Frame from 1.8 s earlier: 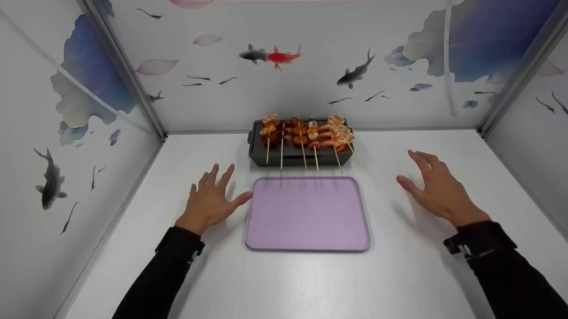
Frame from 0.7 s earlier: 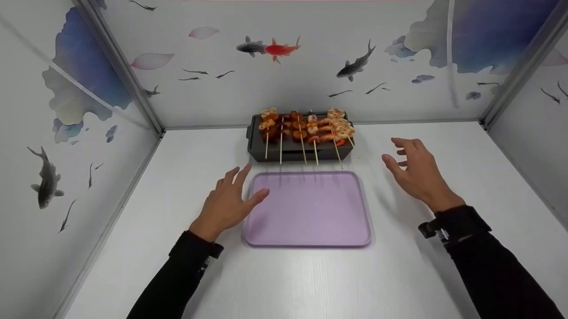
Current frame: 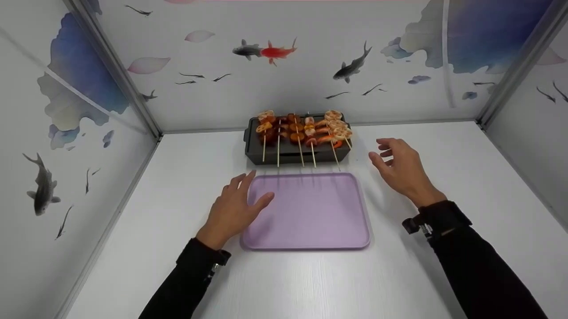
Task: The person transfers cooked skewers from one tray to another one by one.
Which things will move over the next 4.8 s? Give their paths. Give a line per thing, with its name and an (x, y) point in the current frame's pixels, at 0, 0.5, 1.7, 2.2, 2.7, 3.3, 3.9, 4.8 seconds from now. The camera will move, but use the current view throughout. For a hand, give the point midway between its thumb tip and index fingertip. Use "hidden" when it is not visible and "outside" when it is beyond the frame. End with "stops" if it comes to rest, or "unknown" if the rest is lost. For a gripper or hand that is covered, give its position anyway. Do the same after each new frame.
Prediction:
left hand: (268, 184) (268, 186) (257, 191) (256, 196) (255, 200) stops
right hand: (377, 149) (367, 147) (356, 148) (353, 149) (352, 148) (352, 147) (348, 148) (345, 151)

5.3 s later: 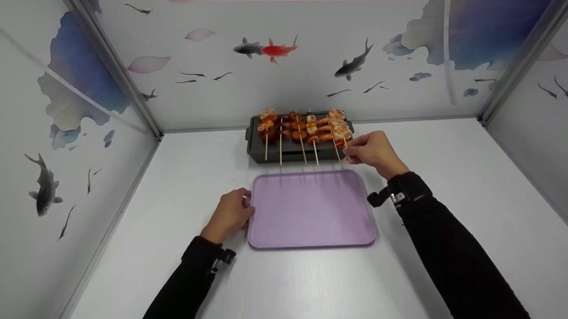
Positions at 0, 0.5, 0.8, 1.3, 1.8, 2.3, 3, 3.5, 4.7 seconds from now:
lotus root skewer: (341, 128) (340, 128) (338, 129) (332, 133) (327, 142) (324, 152) (313, 158) (303, 167) (297, 178)
right hand: (348, 151) (349, 154) (348, 157) (342, 166) (337, 178) (333, 192) (326, 200) (317, 208) (312, 219)

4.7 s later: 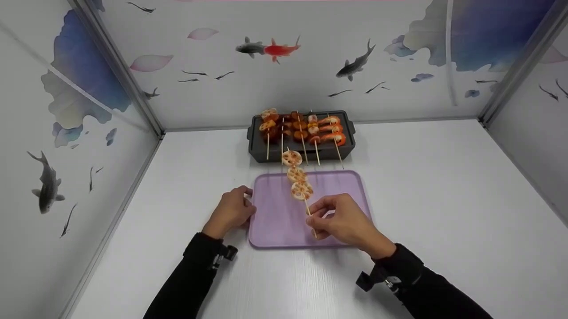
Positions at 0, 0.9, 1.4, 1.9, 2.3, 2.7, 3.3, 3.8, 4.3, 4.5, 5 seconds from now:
lotus root skewer: (298, 178) (297, 187) (287, 195) (281, 197) (274, 199) (270, 203) (266, 205) stops
right hand: (313, 219) (306, 229) (298, 235) (290, 235) (283, 238) (279, 240) (272, 240) stops

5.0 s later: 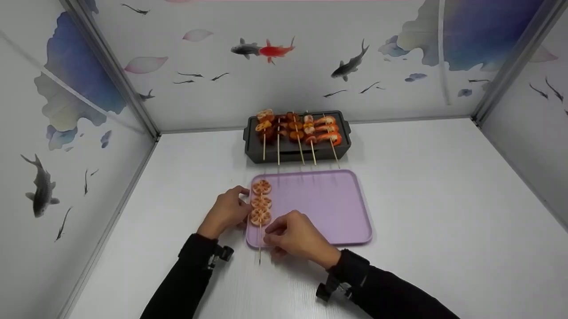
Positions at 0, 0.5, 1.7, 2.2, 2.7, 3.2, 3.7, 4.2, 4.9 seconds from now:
right hand: (270, 238) (279, 225) (307, 187) (325, 173) (339, 159) (341, 152) (339, 154) stops

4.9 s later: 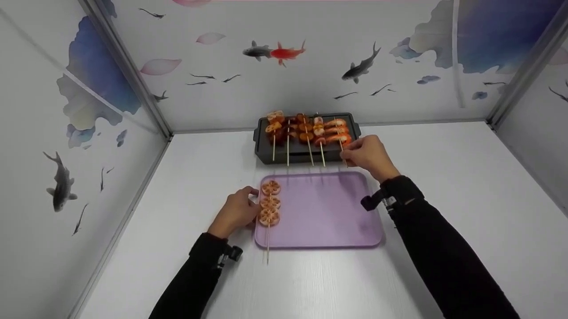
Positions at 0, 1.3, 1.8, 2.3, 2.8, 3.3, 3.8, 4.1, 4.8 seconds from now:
shrimp skewer: (338, 134) (340, 134) (341, 132) (342, 136) (341, 140) (342, 145) (342, 152) (343, 157) (340, 167)
right hand: (345, 156) (346, 158) (346, 159) (348, 164) (347, 171) (347, 178) (349, 186) (349, 192) (349, 203)

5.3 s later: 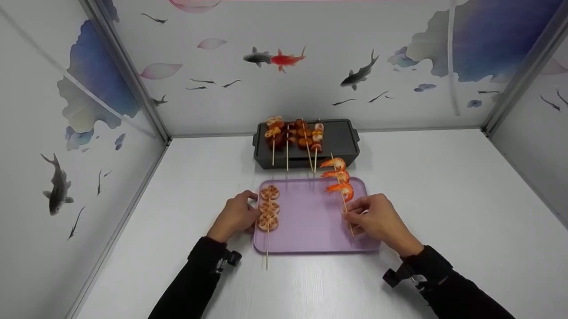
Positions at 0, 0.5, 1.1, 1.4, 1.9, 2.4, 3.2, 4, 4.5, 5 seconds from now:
shrimp skewer: (339, 180) (336, 183) (327, 189) (322, 192) (314, 194) (303, 199) (293, 203) (288, 206) stops
right hand: (348, 217) (346, 221) (339, 226) (333, 228) (325, 231) (314, 235) (302, 237) (292, 241) stops

